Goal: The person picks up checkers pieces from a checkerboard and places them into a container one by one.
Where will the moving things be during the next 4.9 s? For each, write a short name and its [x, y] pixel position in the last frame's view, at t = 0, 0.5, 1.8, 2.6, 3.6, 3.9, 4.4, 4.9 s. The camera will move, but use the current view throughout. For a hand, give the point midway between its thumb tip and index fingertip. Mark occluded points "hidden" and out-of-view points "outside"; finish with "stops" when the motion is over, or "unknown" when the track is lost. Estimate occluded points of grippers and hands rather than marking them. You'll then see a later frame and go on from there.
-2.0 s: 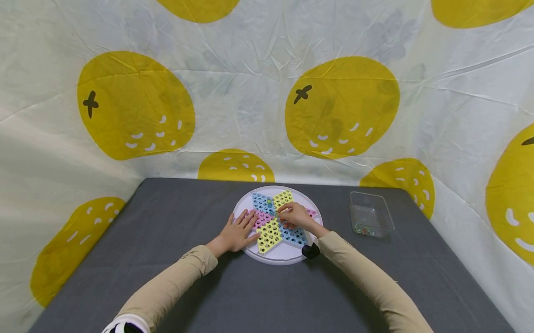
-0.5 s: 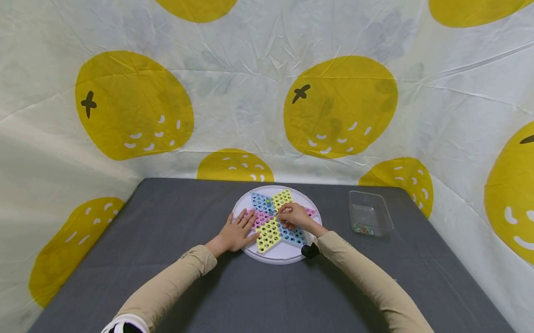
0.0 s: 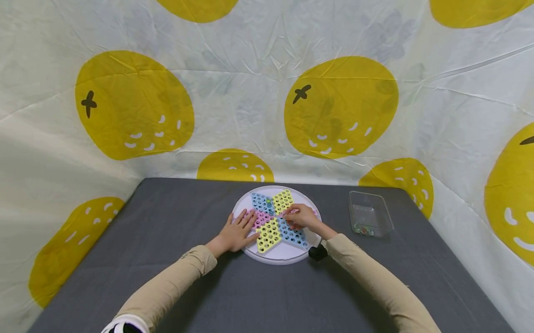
glass checkers marble: [283, 215] [292, 217] [324, 216] [351, 208] [368, 207] [369, 207] hidden hidden
right hand: [290, 218] [299, 221] [332, 218] [359, 209] [377, 207] [377, 207] [377, 207] [369, 206]

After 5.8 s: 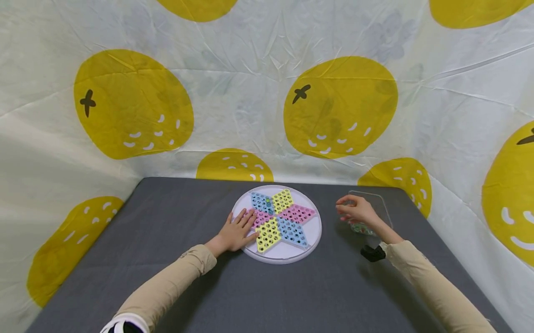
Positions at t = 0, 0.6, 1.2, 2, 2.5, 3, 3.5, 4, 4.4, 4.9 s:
blue glass checkers marble: [271, 210] [271, 210] [271, 210] [271, 210] [271, 210] [271, 210] [272, 210] [275, 210] [283, 211] [292, 214]
right hand: [343, 206] [321, 208] [297, 213] [279, 215] [275, 213] [275, 213] [276, 214] [280, 214] [288, 215] [298, 217]

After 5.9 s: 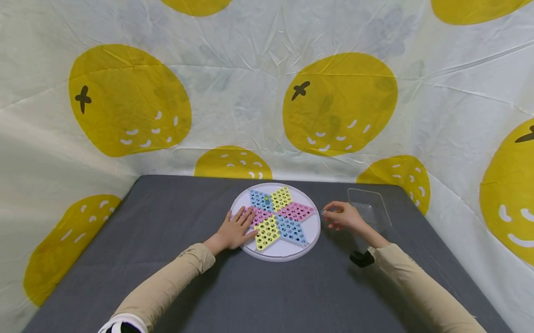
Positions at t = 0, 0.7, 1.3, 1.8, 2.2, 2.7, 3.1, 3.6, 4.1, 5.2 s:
blue glass checkers marble: [323, 212] [342, 210] [358, 204] [364, 203] [364, 203] hidden hidden hidden hidden hidden
right hand: [330, 214] [349, 211] [365, 205] [372, 203] [372, 203] [371, 203] [371, 203] [358, 198] [333, 197] [286, 204]

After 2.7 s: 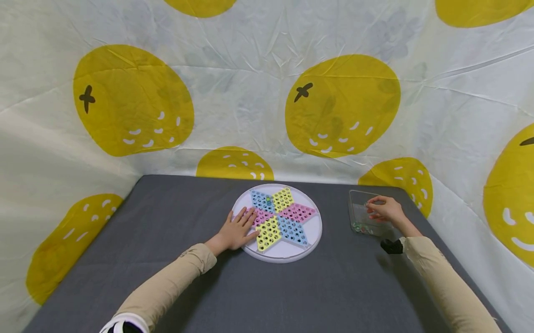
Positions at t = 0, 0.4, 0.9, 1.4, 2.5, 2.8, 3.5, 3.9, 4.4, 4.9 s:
right hand: [373, 205] [373, 205] [360, 200] [334, 198] [287, 205] [279, 206] stops

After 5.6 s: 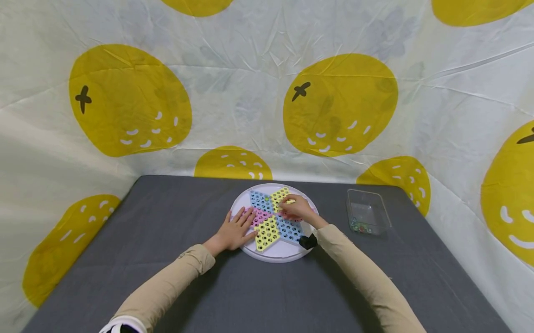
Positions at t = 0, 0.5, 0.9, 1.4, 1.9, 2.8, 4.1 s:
green glass checkers marble: [280, 203] [292, 204] [302, 205] [315, 206] [331, 206] [359, 203] hidden
right hand: [285, 206] [298, 206] [308, 209] [322, 208] [338, 207] [366, 203] [379, 203]

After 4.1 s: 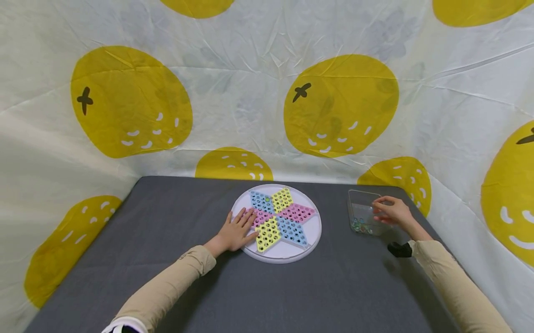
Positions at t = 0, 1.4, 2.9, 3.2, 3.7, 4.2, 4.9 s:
right hand: [380, 203] [327, 197] [277, 197] [273, 198] stops

